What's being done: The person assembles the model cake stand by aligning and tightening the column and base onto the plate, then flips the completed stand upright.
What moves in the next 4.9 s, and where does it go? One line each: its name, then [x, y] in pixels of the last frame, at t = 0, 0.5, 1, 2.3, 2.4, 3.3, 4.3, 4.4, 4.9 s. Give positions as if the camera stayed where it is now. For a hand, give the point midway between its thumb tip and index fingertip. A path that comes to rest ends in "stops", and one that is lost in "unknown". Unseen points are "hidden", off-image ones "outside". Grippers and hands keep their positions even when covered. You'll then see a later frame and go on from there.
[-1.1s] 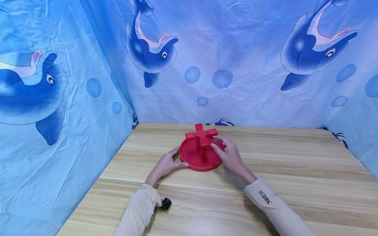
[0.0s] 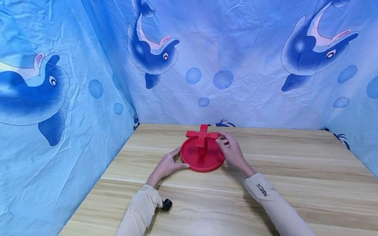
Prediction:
red plastic cake stand: [203, 151] [203, 151] [202, 151] [203, 151] [203, 152] [203, 151] [207, 146] [209, 145] [217, 139]
left hand: [183, 156] [183, 156] [182, 156] [182, 156] [181, 156] [182, 155] [185, 149] [186, 146] [192, 138]
right hand: [214, 137] [213, 141] [212, 141] [217, 146] [219, 148] [219, 155] [225, 149] [228, 147] [236, 137]

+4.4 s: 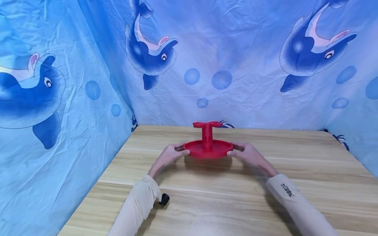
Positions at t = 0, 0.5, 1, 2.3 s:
red plastic cake stand: [208, 146] [215, 140] [220, 147] [224, 147]
left hand: [185, 147] [191, 139] [194, 142] [196, 142]
right hand: [227, 148] [235, 137] [240, 142] [245, 145]

